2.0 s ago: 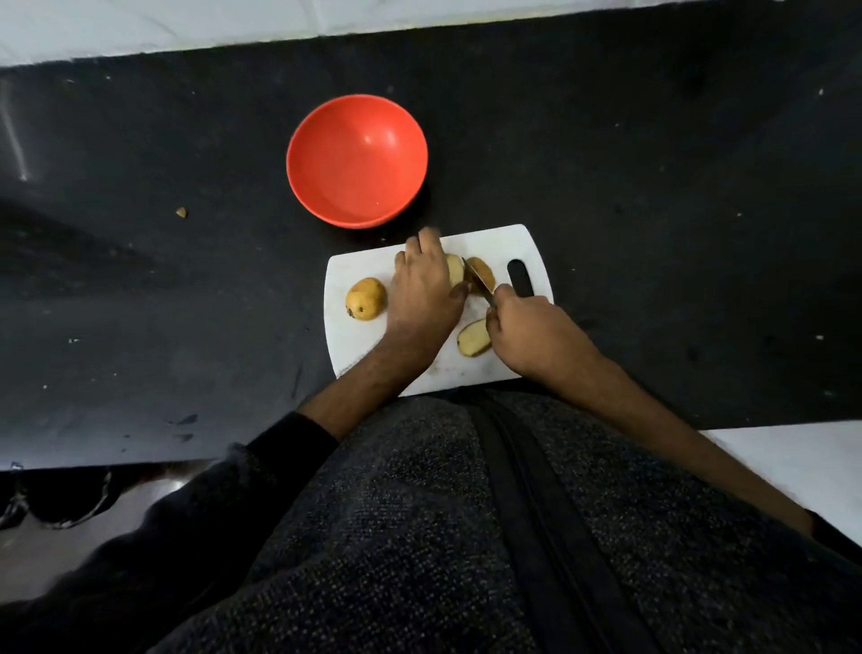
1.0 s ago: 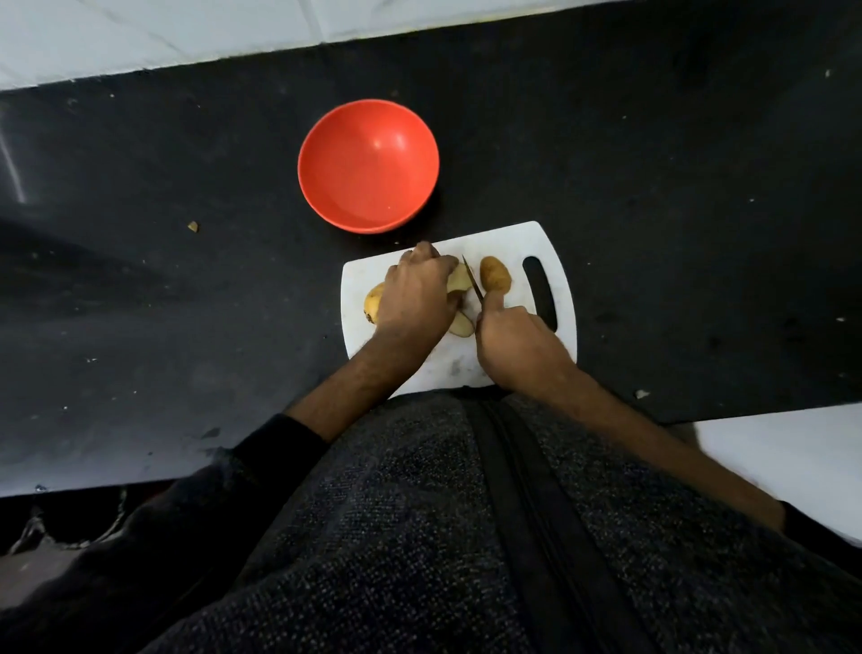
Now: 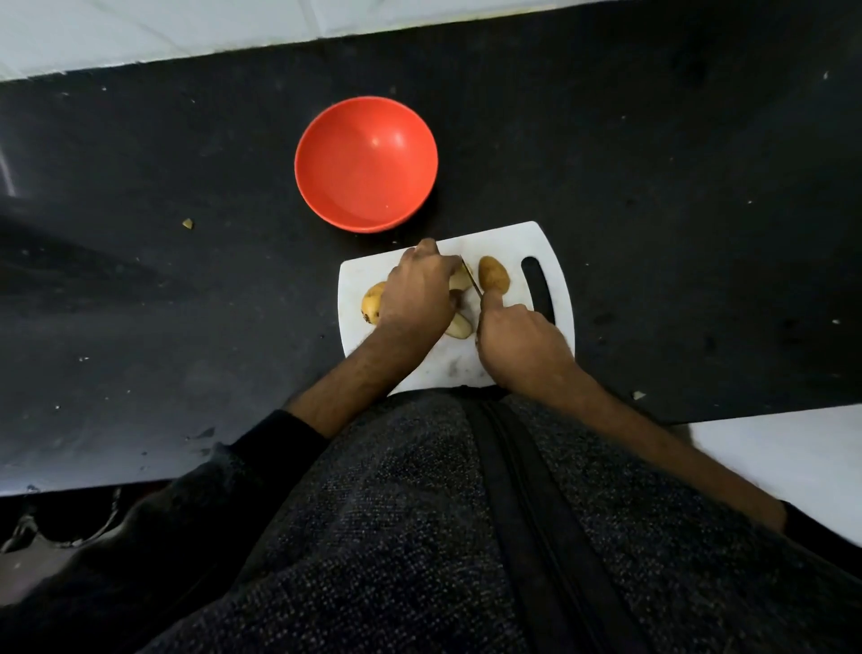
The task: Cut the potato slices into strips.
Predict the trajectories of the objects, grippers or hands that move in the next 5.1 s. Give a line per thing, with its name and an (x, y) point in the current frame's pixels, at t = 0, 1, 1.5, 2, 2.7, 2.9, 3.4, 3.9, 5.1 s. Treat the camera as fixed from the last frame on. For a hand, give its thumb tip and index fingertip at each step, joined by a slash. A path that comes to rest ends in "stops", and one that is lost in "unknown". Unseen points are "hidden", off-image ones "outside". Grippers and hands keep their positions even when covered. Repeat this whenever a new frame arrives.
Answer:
small kitchen knife: (477, 287) (477, 286) (478, 285) (485, 289) (481, 288) (488, 306) (473, 287) (471, 290) (479, 312)
right hand: (495, 317)/(493, 284) (493, 316)/(496, 268) (473, 304)/(492, 265) (500, 328)/(503, 296) (488, 314)/(494, 281) (508, 345)/(506, 329) (489, 311)/(490, 275) (489, 316)/(489, 287) (497, 347)/(497, 329)

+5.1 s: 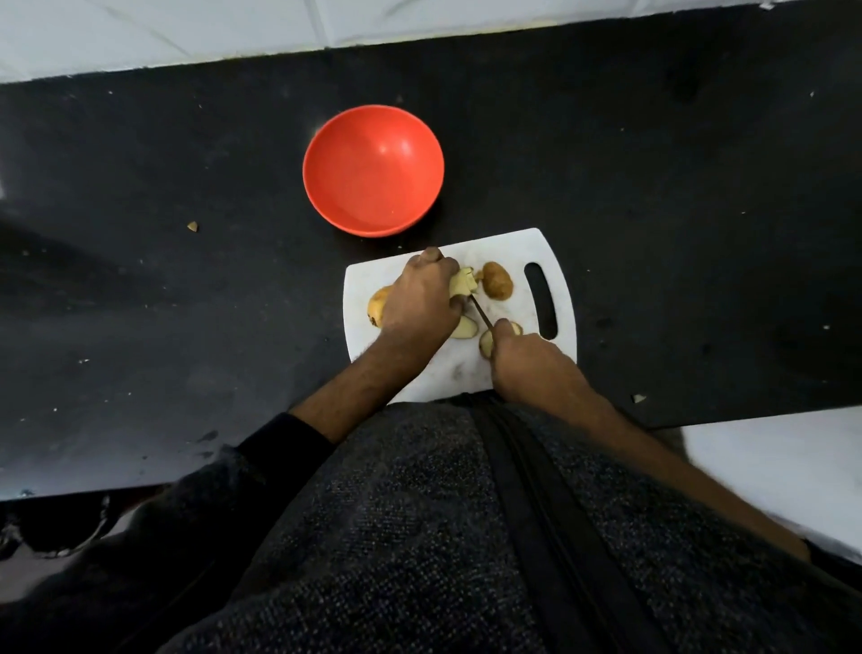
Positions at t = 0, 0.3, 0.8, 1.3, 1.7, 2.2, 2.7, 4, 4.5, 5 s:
small kitchen knife: (483, 316) (486, 313) (472, 298) (467, 300) (466, 298) (465, 298) (476, 322) (456, 296) (473, 323) (452, 302)
left hand: (457, 297)/(451, 280) (456, 302)/(440, 285) (458, 303)/(449, 271) (454, 297)/(445, 278) (454, 297)/(446, 277) (455, 297)/(446, 281) (453, 298)/(444, 278) (435, 297)/(435, 295) (437, 300)/(428, 298) (432, 297)/(425, 300)
right hand: (502, 350)/(501, 333) (501, 344)/(504, 328) (489, 322)/(490, 307) (486, 326)/(483, 311) (486, 326)/(483, 293) (480, 331)/(479, 300) (491, 357)/(493, 335) (466, 323)/(466, 310) (486, 350)/(491, 334) (464, 325)/(467, 313)

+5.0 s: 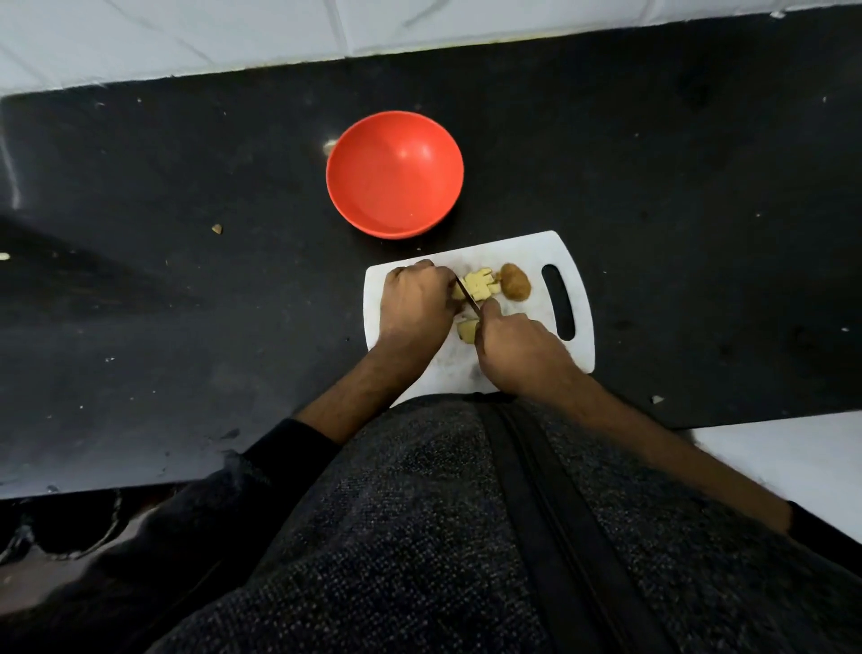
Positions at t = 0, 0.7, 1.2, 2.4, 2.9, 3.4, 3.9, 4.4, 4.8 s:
small kitchen knife: (471, 302) (477, 319) (485, 306) (508, 329) (512, 345) (506, 352) (504, 349) (487, 349) (488, 346)
small potato slice: (470, 330) (470, 330) (470, 330) (470, 330) (484, 339) (480, 346) (481, 345) (470, 347) (463, 345)
left hand: (451, 297)/(445, 301) (444, 296)/(447, 299) (438, 297)/(443, 306) (445, 304)/(446, 301) (467, 358)/(472, 343) (483, 328)/(462, 325) (476, 334)/(464, 343) (462, 330)/(458, 318) (468, 354)/(459, 317)
right hand: (485, 325)/(486, 313) (490, 354)/(492, 327) (493, 337)/(501, 320) (514, 355)/(528, 359) (512, 370)/(523, 376) (513, 375)/(523, 378) (509, 373)/(522, 381) (493, 371)/(505, 378) (493, 369)/(503, 375)

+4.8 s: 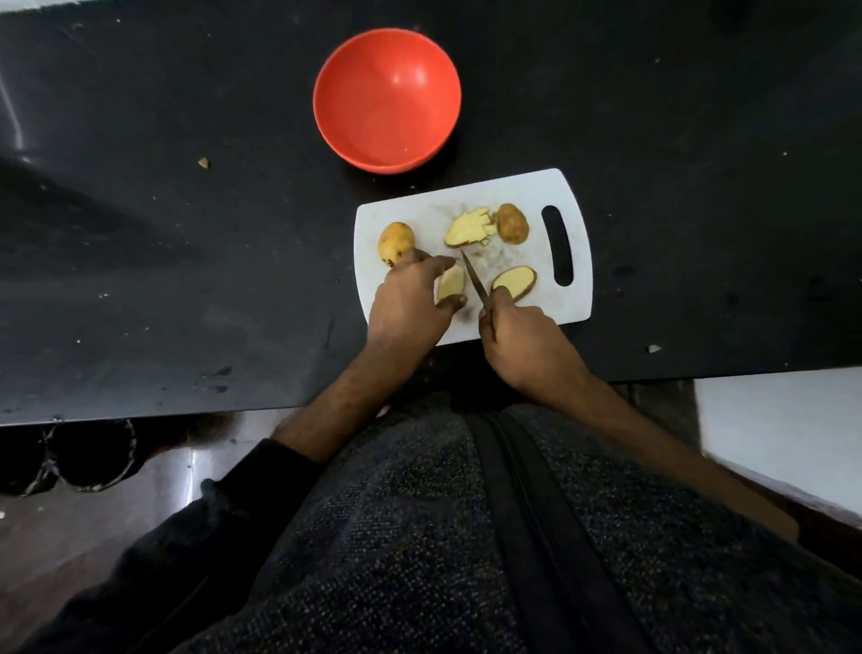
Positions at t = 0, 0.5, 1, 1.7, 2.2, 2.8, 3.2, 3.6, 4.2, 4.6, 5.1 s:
small kitchen knife: (480, 287) (472, 286) (471, 289) (472, 289) (471, 290) (471, 291) (479, 308) (486, 322) (463, 289) (463, 292) (478, 322)
left hand: (460, 297)/(451, 259) (459, 297)/(446, 263) (458, 292)/(439, 291) (445, 294)/(441, 298) (450, 286)/(443, 280) (443, 300)/(449, 293) (451, 305)/(448, 299) (452, 302)/(446, 292) (438, 298)/(448, 298) (444, 297)/(451, 298) (431, 299)/(452, 303)
right hand: (483, 311)/(493, 318) (478, 311)/(487, 319) (474, 316)/(485, 322) (482, 322)/(487, 316) (483, 322)/(486, 312) (482, 321)/(486, 317) (489, 340)/(493, 332) (493, 347)/(507, 350) (476, 325)/(479, 316) (474, 322)/(475, 312) (493, 355)/(499, 349)

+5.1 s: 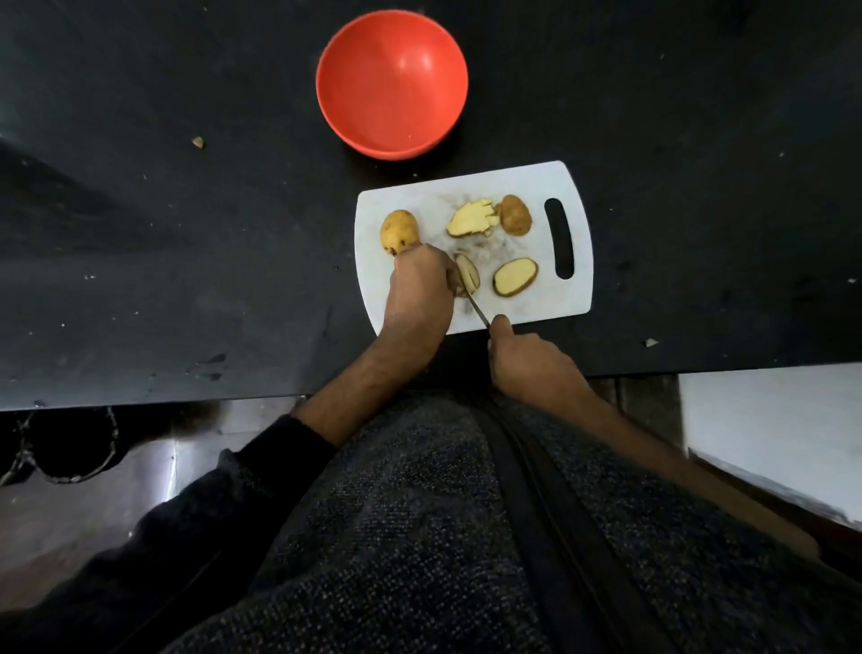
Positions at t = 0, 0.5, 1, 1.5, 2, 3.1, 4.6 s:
small kitchen knife: (480, 313) (495, 302) (501, 295) (490, 287) (485, 287) stops
left hand: (432, 290)/(453, 293) (429, 288)/(447, 293) (473, 293)/(461, 247) (464, 282)/(459, 255) (454, 274)/(456, 266) (463, 283)/(453, 261) (442, 283)/(442, 291)
right hand: (494, 346)/(500, 340) (503, 329)/(516, 333) (504, 316)/(516, 321) (496, 308)/(509, 315) (495, 325)/(500, 312) (492, 318)/(499, 310) (491, 324)/(500, 324)

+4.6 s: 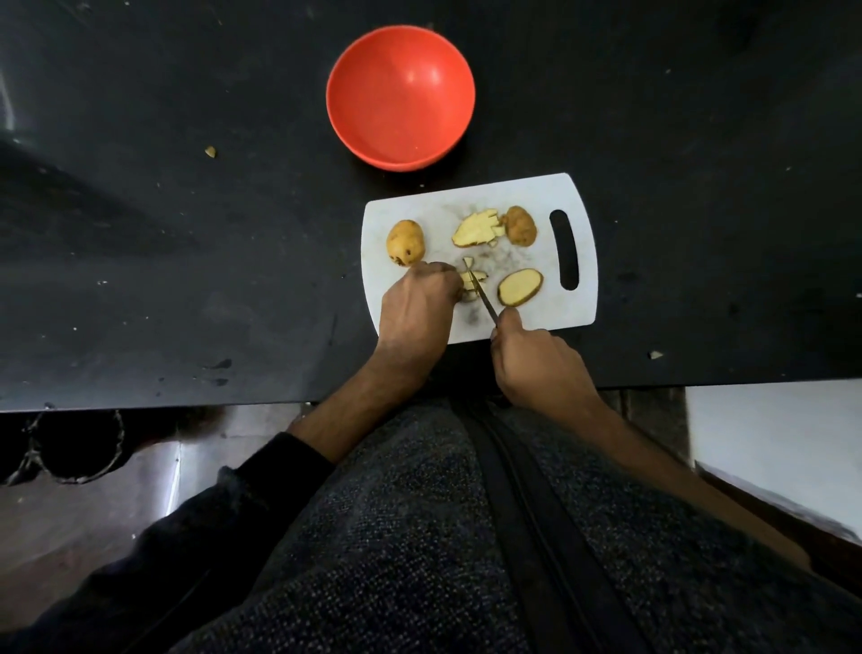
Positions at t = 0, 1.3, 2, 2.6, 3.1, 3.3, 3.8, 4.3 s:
small kitchen knife: (486, 302) (483, 323) (481, 311) (465, 306) (472, 324) (476, 327) (500, 318) (500, 330)
left hand: (447, 293)/(447, 300) (442, 302)/(443, 305) (442, 298)/(437, 300) (441, 296)/(442, 296) (438, 297)/(439, 302) (429, 301)/(437, 301) (464, 298)/(462, 282) (464, 308)/(466, 298)
right hand: (496, 334)/(504, 334) (500, 360)/(502, 350) (487, 337)/(498, 340) (483, 345)/(480, 326) (490, 364)/(491, 357) (495, 363)/(501, 360) (506, 343)/(519, 346) (514, 356)/(526, 355)

